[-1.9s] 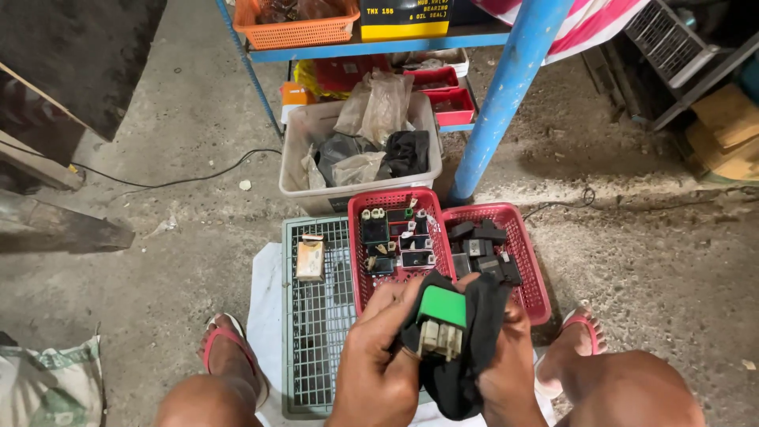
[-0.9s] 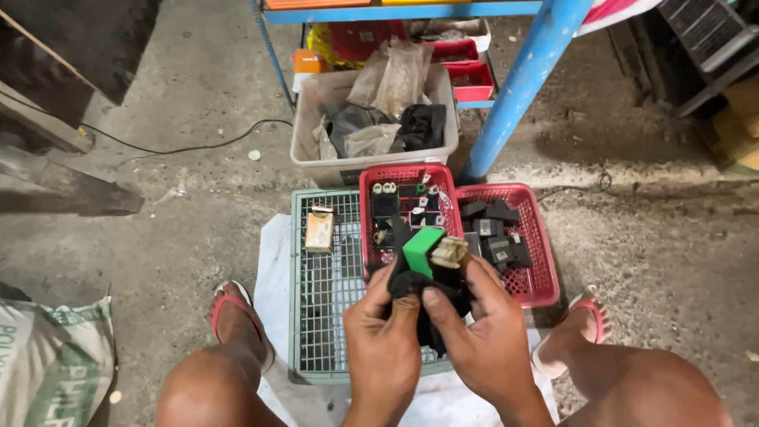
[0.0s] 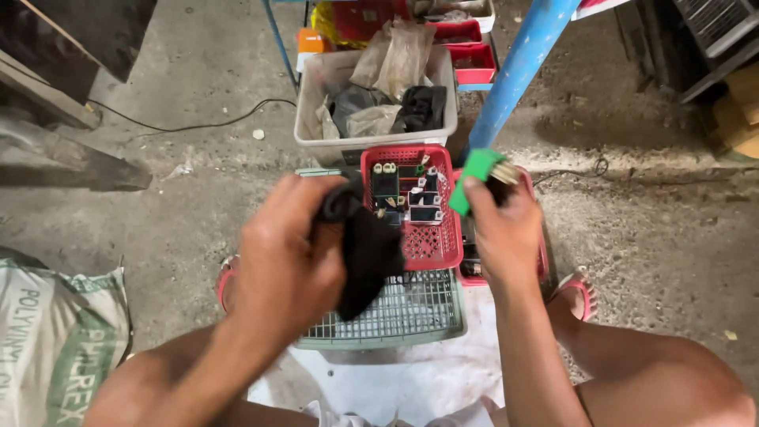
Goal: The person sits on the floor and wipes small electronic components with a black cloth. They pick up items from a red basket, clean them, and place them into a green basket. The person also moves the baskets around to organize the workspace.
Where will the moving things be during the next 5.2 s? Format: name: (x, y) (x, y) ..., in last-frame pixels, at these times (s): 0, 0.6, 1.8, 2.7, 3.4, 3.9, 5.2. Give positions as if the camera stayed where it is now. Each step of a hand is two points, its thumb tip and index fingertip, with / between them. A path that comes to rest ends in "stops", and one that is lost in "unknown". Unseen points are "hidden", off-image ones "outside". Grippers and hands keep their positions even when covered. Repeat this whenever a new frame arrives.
green electronic module with white connector: (479, 180) (389, 229) (397, 224) stops
black cloth: (363, 246) (282, 187) (405, 161) (470, 234) (488, 239) (482, 243) (520, 249)
small beige and orange cardboard box: (319, 200) (319, 200) (326, 190) (414, 246) (427, 245) (420, 248) (385, 254)
black rectangular electronic module: hidden hidden hidden hidden (438, 251) (439, 250) (462, 240)
left hand: (332, 221)/(346, 189) (265, 193)/(272, 162) (348, 197)/(310, 192) (408, 277)/(413, 217) (411, 281)/(423, 221) (404, 279)/(419, 219) (369, 289)/(375, 228)
right hand: (473, 185)/(472, 168) (388, 249)/(390, 219) (417, 147)/(412, 144) (442, 263)/(452, 218) (484, 264)/(464, 255) (464, 279)/(453, 240) (510, 256)/(507, 219)

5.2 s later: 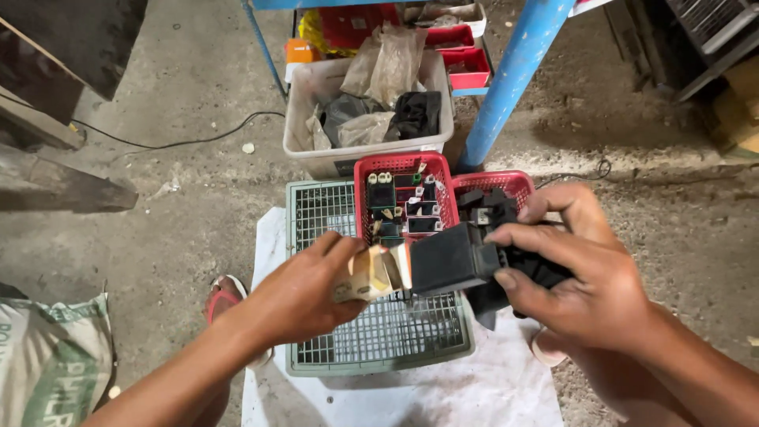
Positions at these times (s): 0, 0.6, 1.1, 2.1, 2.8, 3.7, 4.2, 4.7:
black cloth: (512, 270) (468, 278) (465, 230) (410, 196) (461, 208) (460, 267) (468, 257) (513, 232)
small beige and orange cardboard box: (371, 273) (384, 308) (393, 332) stops
black rectangular electronic module: (451, 260) (419, 264) (409, 226) (390, 205) (413, 223) (426, 243) (419, 236) (409, 240)
left hand: (356, 309)/(362, 244) (384, 347)/(403, 260) (387, 225)/(423, 221) (385, 212)/(410, 205) (385, 228)/(431, 212) (418, 269)/(425, 202) (399, 275)/(422, 200) (401, 275)/(415, 193)
right hand: (502, 278)/(497, 238) (458, 256)/(448, 237) (482, 210)/(470, 173) (402, 266)/(392, 225) (465, 220)/(468, 160) (480, 283)/(473, 230) (525, 204)/(523, 184) (530, 222)/(542, 171)

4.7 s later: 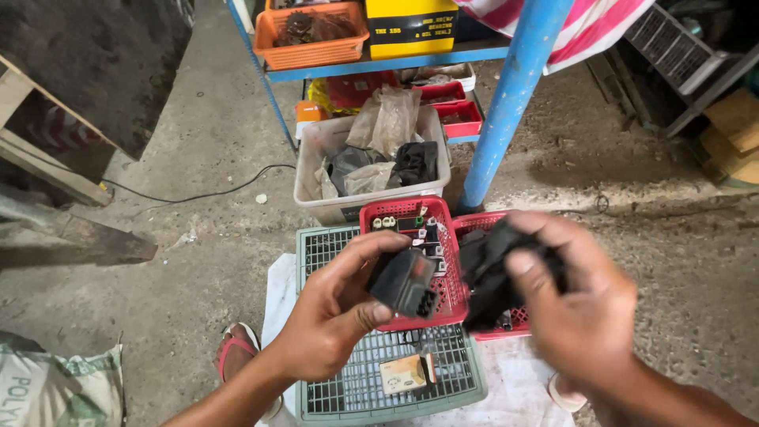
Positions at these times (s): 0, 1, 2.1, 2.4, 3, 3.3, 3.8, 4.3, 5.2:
black cloth: (498, 273) (466, 357) (435, 337) (429, 345) (422, 315) (407, 315) (425, 319) (458, 269) (430, 248)
black rectangular electronic module: (404, 283) (414, 310) (382, 297) (395, 333) (387, 273) (385, 267) (401, 272) (385, 243) (402, 267)
left hand: (398, 316)/(408, 242) (388, 317)/(421, 271) (347, 236)/(394, 216) (369, 259)/(424, 237) (361, 244)/(365, 218) (357, 233)/(385, 228) (383, 246)/(413, 241) (355, 225)/(384, 231) (398, 253)/(430, 300)
right hand: (512, 264)/(518, 218) (485, 340)/(450, 294) (429, 342)/(413, 317) (420, 284)/(401, 255) (426, 281)/(416, 259) (427, 298)/(396, 263) (429, 291)/(431, 256) (485, 238)/(458, 223) (452, 275)/(450, 248)

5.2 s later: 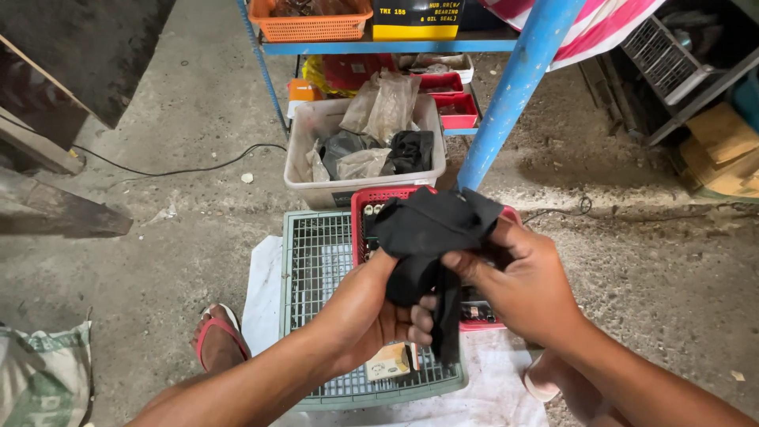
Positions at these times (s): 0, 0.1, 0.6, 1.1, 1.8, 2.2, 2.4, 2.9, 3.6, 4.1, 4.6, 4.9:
black cloth: (434, 237) (436, 232) (443, 272) (452, 273) (464, 321) (470, 303) (454, 314) (442, 340) (440, 323) (496, 302) (477, 295) (486, 293)
black rectangular electronic module: (407, 253) (408, 256) (417, 270) (418, 287) (436, 303) (436, 298) (425, 306) (432, 310) (431, 304) (430, 300) (424, 285) (440, 284)
left hand: (402, 239)/(431, 288) (399, 233)/(432, 275) (407, 247)/(426, 283) (442, 300)/(436, 277) (451, 321)/(441, 277) (428, 285)/(440, 306) (441, 320)/(437, 281) (451, 333)/(438, 273) (449, 321)/(432, 262) (433, 310)/(443, 272) (447, 324)/(430, 251) (445, 326)/(443, 249)
right hand: (455, 265)/(453, 238) (467, 248)/(457, 238) (466, 262)/(449, 238) (470, 279)/(474, 282) (482, 289)/(482, 308) (459, 309)/(471, 275) (477, 297)/(476, 296) (482, 293)/(472, 303) (464, 278)/(470, 318) (556, 259)/(523, 251) (472, 301)/(470, 269) (491, 257)/(476, 260)

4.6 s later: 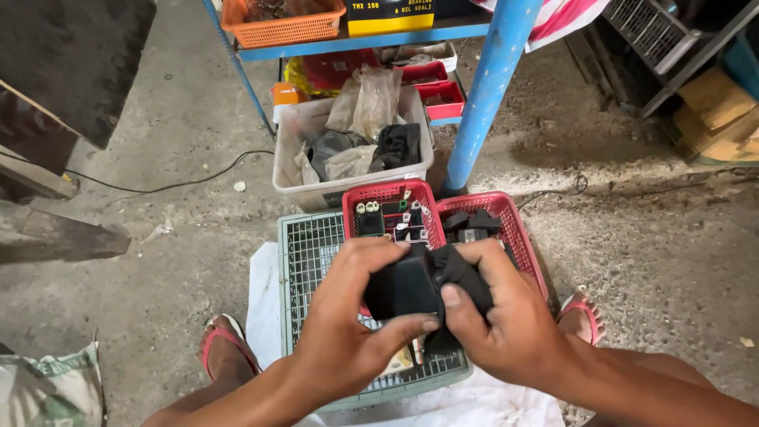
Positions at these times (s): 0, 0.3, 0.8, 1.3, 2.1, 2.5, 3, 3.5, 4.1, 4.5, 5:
black cloth: (460, 291) (469, 287) (449, 300) (448, 306) (417, 323) (425, 291) (482, 321) (487, 323) (434, 306) (486, 303) (445, 337)
small beige and orange cardboard box: (401, 358) (401, 358) (401, 358) (401, 358) (401, 358) (391, 346) (299, 368) (312, 376) (378, 372) (344, 391) (438, 338)
black rectangular electronic module: (403, 286) (420, 283) (414, 295) (419, 286) (416, 258) (423, 247) (419, 313) (424, 299) (398, 292) (384, 282) (407, 280)
left hand: (430, 323)/(406, 251) (426, 325)/(418, 248) (437, 327)/(416, 258) (427, 319)/(420, 251) (406, 328)/(390, 282) (392, 342)/(387, 322) (372, 318)/(365, 245) (387, 333)/(382, 269) (399, 338)/(383, 262) (396, 321)/(367, 248) (406, 331)/(424, 285)
right hand: (456, 296)/(452, 264) (472, 251)/(458, 255) (451, 269)/(431, 271) (446, 263)/(436, 300) (433, 253)/(431, 259) (439, 243)/(439, 248) (445, 336)/(443, 306) (448, 328)/(452, 297) (421, 332)/(424, 275) (532, 241)/(517, 222) (454, 296)/(425, 289)

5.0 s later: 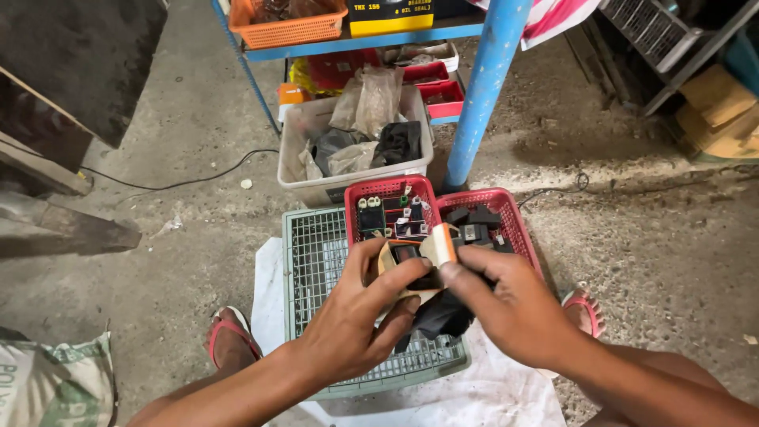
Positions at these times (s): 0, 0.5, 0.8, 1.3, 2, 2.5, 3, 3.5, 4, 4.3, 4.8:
black cloth: (444, 314) (467, 305) (466, 295) (455, 303) (418, 264) (421, 278) (397, 271) (370, 272) (391, 244) (419, 260) (385, 254)
small beige and orange cardboard box: hidden hidden hidden (379, 290) (279, 289) hidden (220, 309) (223, 325) (283, 295) hidden (235, 269)
left hand: (407, 310)/(423, 264) (422, 317)/(405, 254) (424, 327)/(408, 254) (415, 307)/(412, 259) (340, 226)/(392, 222) (364, 244)/(393, 225) (324, 230)/(385, 236) (323, 228)/(372, 236) (321, 224)/(398, 213) (421, 332)/(402, 231) (398, 343)/(387, 238)
right hand: (452, 275)/(425, 271) (445, 281)/(426, 259) (440, 285)/(432, 264) (460, 251)/(431, 248) (406, 289)/(400, 243) (392, 319)/(402, 255) (388, 349)/(372, 261) (382, 343)/(354, 293) (384, 325)/(393, 235) (448, 279)/(399, 213) (406, 299)/(371, 265)

